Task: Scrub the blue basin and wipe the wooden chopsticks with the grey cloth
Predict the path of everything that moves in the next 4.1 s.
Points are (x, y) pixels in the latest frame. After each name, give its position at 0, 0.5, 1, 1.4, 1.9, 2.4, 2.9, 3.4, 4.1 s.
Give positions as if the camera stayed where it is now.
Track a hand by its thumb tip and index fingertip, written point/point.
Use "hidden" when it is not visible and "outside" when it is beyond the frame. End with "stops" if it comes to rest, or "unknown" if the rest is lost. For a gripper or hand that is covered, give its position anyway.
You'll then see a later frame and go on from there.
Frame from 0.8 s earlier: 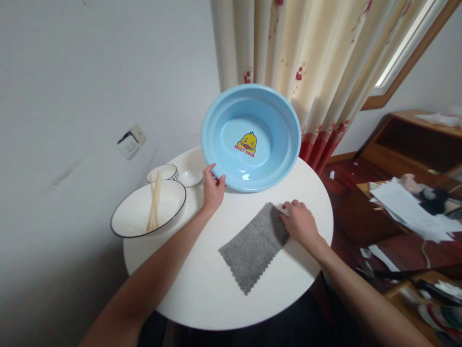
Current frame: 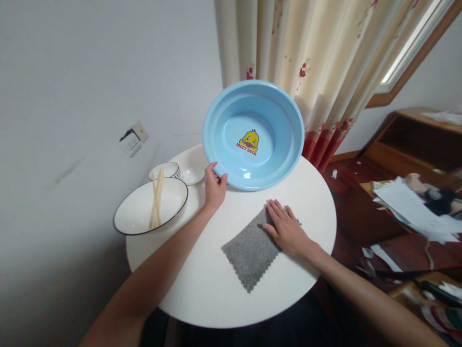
grey cloth: (258, 245) (257, 246) (273, 228) (257, 237) (258, 240) (256, 241) (257, 236) (263, 215) (241, 178)
right hand: (266, 221)/(267, 203) (281, 221)/(285, 219) (289, 203)/(293, 205) (269, 236)/(263, 236) (262, 250)/(257, 249) (245, 247)/(250, 222) (251, 254)/(247, 228) (270, 220)/(262, 218) (239, 182)/(242, 177)

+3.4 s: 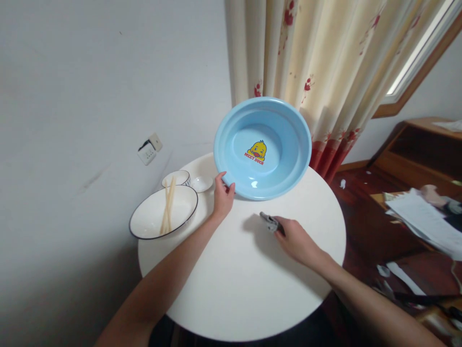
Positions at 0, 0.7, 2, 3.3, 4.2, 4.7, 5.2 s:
grey cloth: (271, 224) (249, 186) (254, 183) (253, 183) (250, 183) stops
left hand: (235, 184)/(226, 174) (232, 185)/(224, 174) (233, 184)/(215, 173) (234, 183)/(216, 169) (233, 183)/(210, 168) (231, 185)/(209, 169) (229, 186)/(207, 171)
right hand: (277, 229)/(270, 226) (246, 190)/(250, 185) (243, 183)/(244, 183) (243, 178)/(245, 180) (239, 179)/(237, 178) (237, 181)/(238, 177) (237, 183)/(238, 177)

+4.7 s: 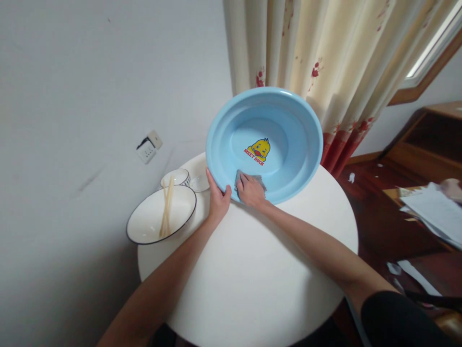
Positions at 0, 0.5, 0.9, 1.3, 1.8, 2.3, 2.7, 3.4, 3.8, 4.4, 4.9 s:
grey cloth: (250, 182) (249, 182) (250, 182) (260, 183) (248, 186) (256, 185) (258, 187) (257, 187) (267, 184) (254, 187) (256, 187)
right hand: (238, 180)/(239, 176) (238, 183)/(239, 176) (238, 184)/(241, 177) (247, 186)/(248, 181) (244, 181)/(242, 182) (250, 183)/(249, 181) (249, 185)/(250, 184) (249, 186)/(248, 183) (257, 186)/(258, 184) (246, 187)/(244, 180) (249, 187)/(247, 180)

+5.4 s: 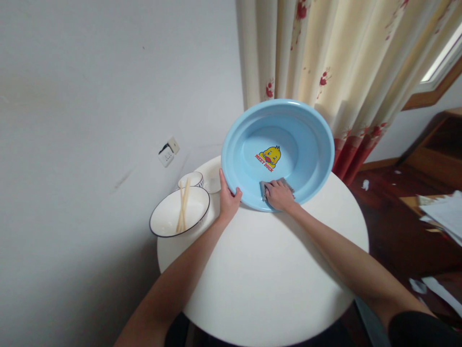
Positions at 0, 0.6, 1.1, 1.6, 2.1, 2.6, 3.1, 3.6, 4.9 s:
grey cloth: (276, 188) (265, 191) (274, 188) (263, 192) (272, 188) (286, 185) (260, 191) (277, 188) (281, 186)
left hand: (242, 187)/(219, 169) (240, 188)/(219, 170) (240, 188)/(219, 169) (241, 187)/(220, 169) (241, 186)/(221, 167) (243, 186)/(221, 174) (249, 190)/(227, 176) (242, 190)/(224, 173) (240, 189)/(221, 172)
right hand: (266, 190)/(266, 187) (258, 191)/(256, 184) (264, 189)/(263, 185) (258, 191)/(255, 184) (265, 188)/(264, 186) (275, 188)/(276, 187) (256, 190)/(251, 181) (268, 189)/(267, 187) (268, 189)/(269, 188)

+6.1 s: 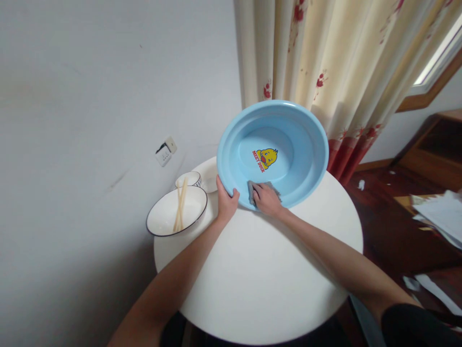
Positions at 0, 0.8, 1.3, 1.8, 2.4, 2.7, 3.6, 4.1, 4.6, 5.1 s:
blue plastic basin: (272, 155) (273, 155) (274, 156) (275, 157) (275, 156) (282, 159) (278, 158) (276, 157) stops
grey cloth: (261, 191) (262, 190) (293, 184) (261, 198) (284, 184) (305, 192) (262, 187) (259, 193) (248, 185) (249, 185)
left hand: (237, 190)/(218, 174) (238, 190)/(219, 175) (238, 189)/(219, 173) (237, 188)/(220, 171) (238, 189)/(220, 172) (238, 188)/(223, 172) (238, 188)/(222, 172) (238, 192)/(221, 179) (235, 190)/(227, 186) (237, 190)/(227, 186)
right hand: (254, 191)/(251, 185) (254, 188)/(252, 184) (279, 188)/(282, 189) (252, 202)/(251, 192) (276, 187)/(280, 187) (292, 195)/(291, 197) (265, 181)/(266, 192) (252, 192)/(251, 191) (244, 181)/(243, 181) (245, 183)/(244, 178)

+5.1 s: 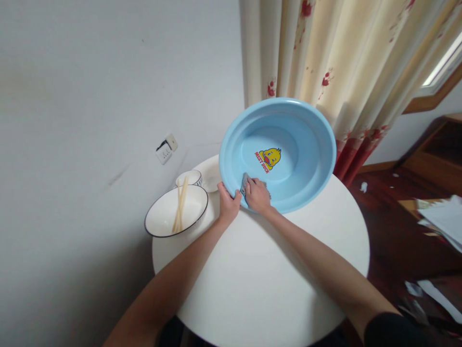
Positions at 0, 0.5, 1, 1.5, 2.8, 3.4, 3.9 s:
grey cloth: (250, 186) (251, 187) (251, 187) (251, 186) (268, 190) stops
right hand: (247, 183)/(246, 178) (247, 182)/(246, 178) (247, 182)/(246, 177) (247, 183)/(247, 178) (258, 191)/(258, 188) (256, 189)/(256, 187) (260, 190)/(262, 191)

